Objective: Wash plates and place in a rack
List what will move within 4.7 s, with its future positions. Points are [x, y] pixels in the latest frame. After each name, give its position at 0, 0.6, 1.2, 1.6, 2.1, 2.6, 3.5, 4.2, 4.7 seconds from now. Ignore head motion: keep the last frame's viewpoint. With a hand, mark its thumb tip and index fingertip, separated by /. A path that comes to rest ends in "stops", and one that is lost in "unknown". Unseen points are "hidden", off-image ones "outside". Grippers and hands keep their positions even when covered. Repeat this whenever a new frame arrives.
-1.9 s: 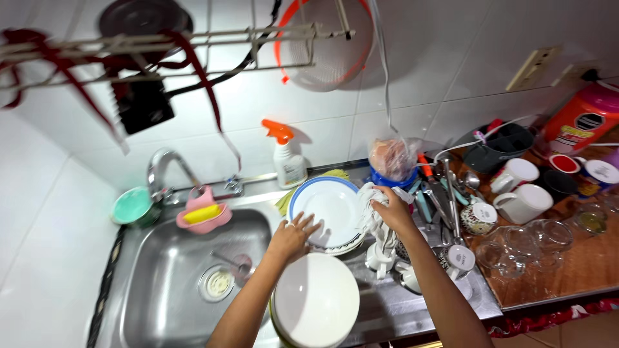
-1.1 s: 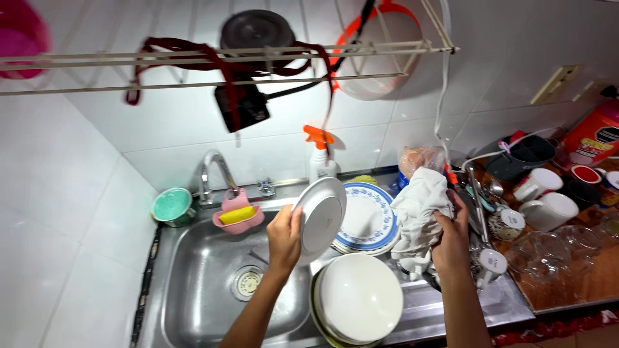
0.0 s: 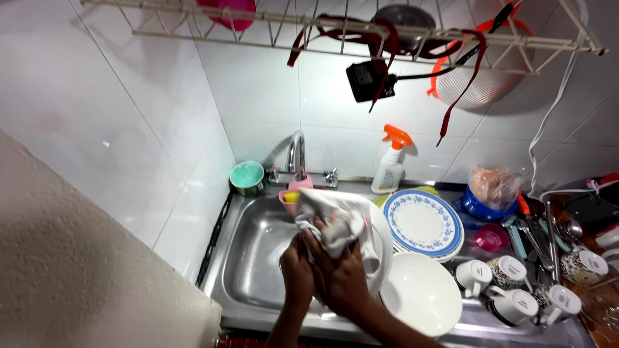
plain white plate: [354, 246] [331, 261] [323, 258] [337, 282] [324, 294] [323, 273] [308, 243] [338, 240] [356, 251]
white dish cloth: [334, 221] [339, 199] [351, 262] [333, 229] [316, 255] [301, 265] [346, 234] [305, 261] [310, 255]
left hand: [294, 240]/[305, 249] [296, 253]/[306, 265] [267, 283]/[292, 251] [297, 293]/[310, 279] [264, 294]/[278, 282] [269, 284]/[281, 276] [312, 286]/[280, 263] [338, 284]/[334, 259] [348, 290]/[357, 284]
right hand: [315, 265]/[319, 231] [328, 233]/[319, 204] [367, 271]/[358, 263] [320, 275]/[311, 243] [302, 288]/[301, 249] [285, 307]/[276, 272] [344, 214]/[339, 216] [337, 236]/[320, 243] [335, 239]/[328, 253]

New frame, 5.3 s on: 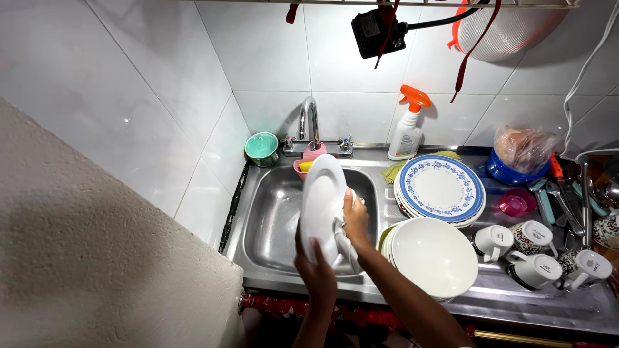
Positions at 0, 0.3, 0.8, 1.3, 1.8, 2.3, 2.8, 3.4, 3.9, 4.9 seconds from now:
plain white plate: [324, 209] [317, 217] [352, 263] [305, 246] [283, 169] outside outside outside outside hidden
white dish cloth: [344, 234] [340, 246] [313, 204] [354, 246] [373, 195] outside outside outside outside [492, 209]
left hand: [333, 245]/[302, 221] [332, 251]/[314, 235] [314, 246]/[309, 275] [258, 239]/[269, 252] [226, 211]/[250, 220] outside outside outside outside [400, 190]/[399, 187]
right hand: [348, 194]/[340, 205] [344, 203]/[333, 217] [293, 229]/[300, 216] [343, 238]/[325, 227] [360, 176]/[354, 166] outside outside outside outside [489, 187]/[497, 173]

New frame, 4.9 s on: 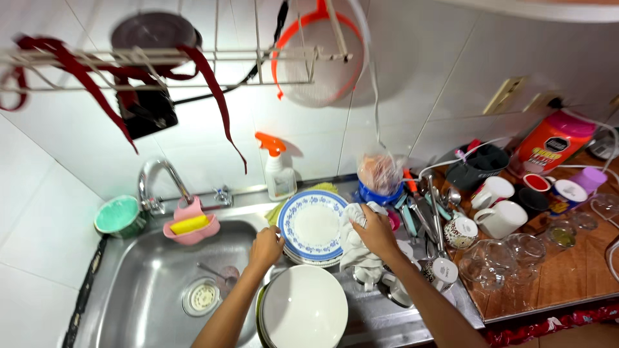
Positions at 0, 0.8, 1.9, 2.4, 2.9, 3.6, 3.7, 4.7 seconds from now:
white dish cloth: [361, 244] [340, 239] [220, 231] [165, 248] [156, 279] [136, 291] [143, 295] [209, 254]
blue-rimmed floral plate: [315, 224] [314, 214] [197, 301] [183, 307] [178, 293] [157, 293] [162, 299] [96, 296]
left hand: [280, 238]/[280, 234] [290, 213]/[284, 213] [140, 273]/[163, 266] [118, 287]/[146, 286] [123, 282]/[140, 274] [86, 294]/[114, 283] [93, 295]/[120, 285] [30, 312]/[59, 297]
right hand: [354, 223]/[360, 207] [342, 216]/[352, 214] [207, 277]/[203, 248] [156, 297]/[162, 263] [162, 315]/[156, 302] [143, 330]/[134, 310] [145, 317]/[143, 300] [188, 232]/[192, 220]

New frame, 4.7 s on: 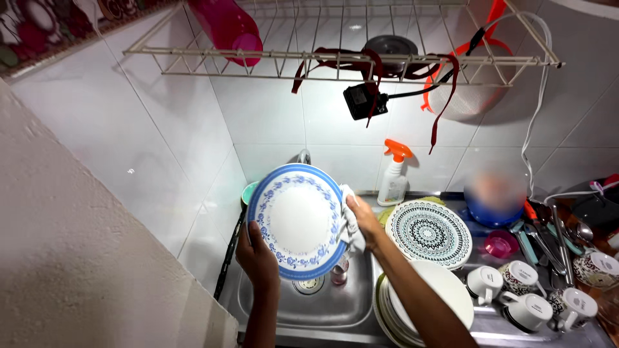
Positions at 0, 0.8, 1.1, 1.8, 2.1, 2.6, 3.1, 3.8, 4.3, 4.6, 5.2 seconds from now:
white dish cloth: [351, 222] [346, 239] [325, 200] [319, 252] [326, 226] [360, 226] [346, 230] [306, 211] [391, 131] outside outside
blue-rimmed floral plate: [300, 221] [326, 222] [339, 213] [299, 222] [312, 240] [318, 218] [323, 252] [323, 251] [263, 126] outside outside
left hand: [257, 224]/[266, 221] [293, 226]/[303, 217] [297, 225]/[317, 203] [268, 239]/[280, 228] [272, 245]/[283, 237] [275, 240]/[275, 231] [283, 258]/[289, 239] [284, 257]/[302, 251] [199, 172]/[196, 152] outside outside
right hand: [342, 199]/[337, 195] [338, 255]/[332, 249] [319, 229]/[307, 197] [327, 243]/[315, 250] [328, 197]/[327, 183] [352, 239]/[359, 232] [348, 251]/[323, 214] [282, 254]/[274, 208] [363, 110]/[355, 88] outside outside

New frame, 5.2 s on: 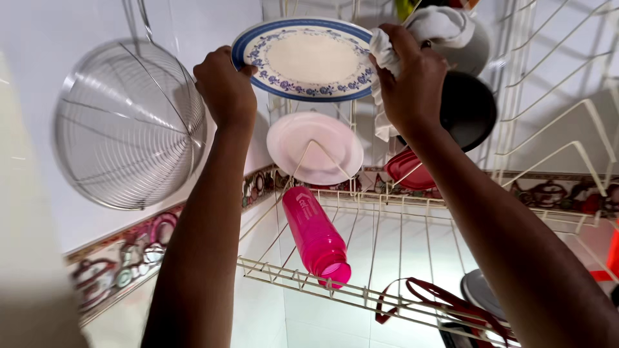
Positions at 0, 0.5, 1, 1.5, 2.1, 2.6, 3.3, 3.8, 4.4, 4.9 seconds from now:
white dish cloth: [401, 53] [388, 82] [408, 88] outside outside outside outside outside outside outside
blue-rimmed floral plate: [308, 60] [315, 90] [308, 96] hidden hidden hidden hidden hidden hidden hidden
left hand: [250, 69]/[240, 57] [259, 80]/[255, 81] [264, 108]/[248, 101] [470, 315]/[478, 316] outside outside outside outside outside outside
right hand: [372, 50]/[382, 20] [359, 82]/[371, 57] [377, 107]/[375, 74] outside outside outside outside outside outside outside

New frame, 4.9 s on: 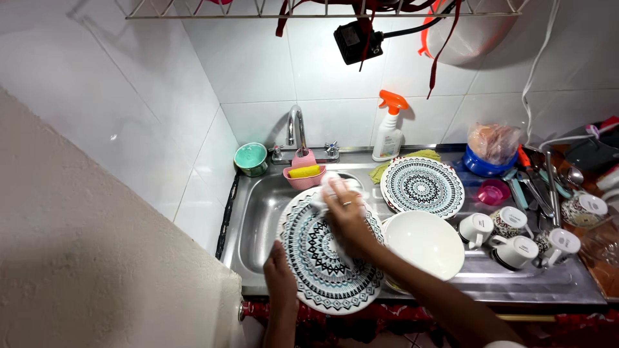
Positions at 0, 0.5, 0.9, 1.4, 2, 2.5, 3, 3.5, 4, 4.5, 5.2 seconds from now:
white dish cloth: [337, 195] [327, 250] [332, 258] [319, 189] [329, 217] [353, 201] [354, 208] [343, 229] [338, 248] [319, 181] [318, 242]
black and teal patterned plate: [332, 250] [345, 236] [345, 225] [349, 218] [346, 211] [317, 190] [312, 185] [304, 186] [310, 227] [319, 221] [280, 225]
left hand: [272, 247]/[274, 241] [286, 231]/[289, 227] [294, 226]/[297, 219] [295, 217]/[302, 214] [292, 218]/[297, 210] [279, 221]/[276, 209] [276, 215]/[285, 226] [274, 227]/[271, 226] [239, 230]/[284, 206] [284, 240]/[295, 227] [225, 262]/[279, 236]
right hand: [328, 223]/[322, 204] [326, 231]/[321, 220] [326, 247]/[327, 237] [320, 204]/[319, 182] [311, 222]/[302, 194] [355, 185]/[359, 184] [353, 196]/[359, 190] [347, 210]/[354, 200] [336, 249]/[332, 232] [298, 190]/[303, 171] [304, 278]/[287, 258]

